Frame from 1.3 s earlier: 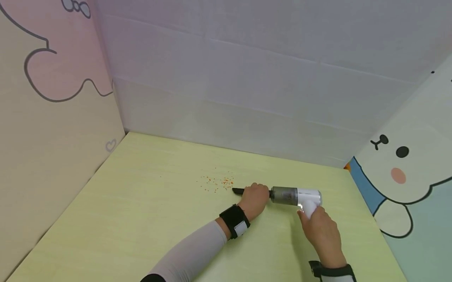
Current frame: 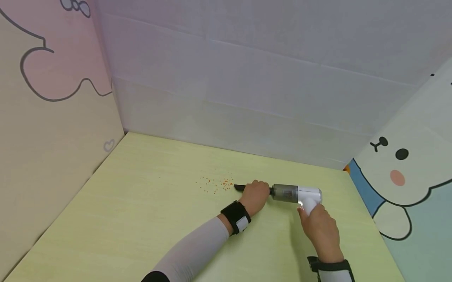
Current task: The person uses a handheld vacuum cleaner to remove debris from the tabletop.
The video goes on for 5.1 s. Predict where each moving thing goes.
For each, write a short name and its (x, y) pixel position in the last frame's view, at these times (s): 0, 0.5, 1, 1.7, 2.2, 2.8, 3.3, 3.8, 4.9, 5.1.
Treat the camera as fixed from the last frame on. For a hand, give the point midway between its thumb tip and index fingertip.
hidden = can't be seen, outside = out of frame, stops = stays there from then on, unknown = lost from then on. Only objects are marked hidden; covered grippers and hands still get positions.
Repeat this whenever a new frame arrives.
white handheld vacuum cleaner with black nozzle: (290, 193) (288, 191) (289, 189) (288, 189) (288, 187) (287, 185) (286, 184) (285, 185) (286, 187) (287, 188)
left hand: (263, 193) (262, 190) (262, 189) (263, 187) (263, 186) (261, 184) (261, 183) (261, 184) (261, 187) (261, 188)
right hand: (308, 214) (306, 212) (306, 210) (306, 209) (305, 207) (304, 204) (303, 204) (302, 204) (304, 208) (304, 208)

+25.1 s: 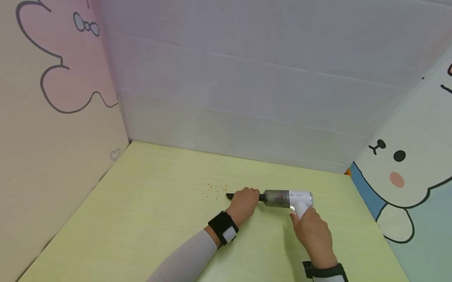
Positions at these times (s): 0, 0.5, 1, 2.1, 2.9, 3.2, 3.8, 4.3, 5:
white handheld vacuum cleaner with black nozzle: (280, 199) (280, 200) (281, 197) (281, 192) stops
left hand: (253, 199) (253, 200) (254, 197) (255, 192) (254, 189) (253, 188) (252, 190) stops
right hand: (299, 218) (299, 219) (300, 215) (299, 211) stops

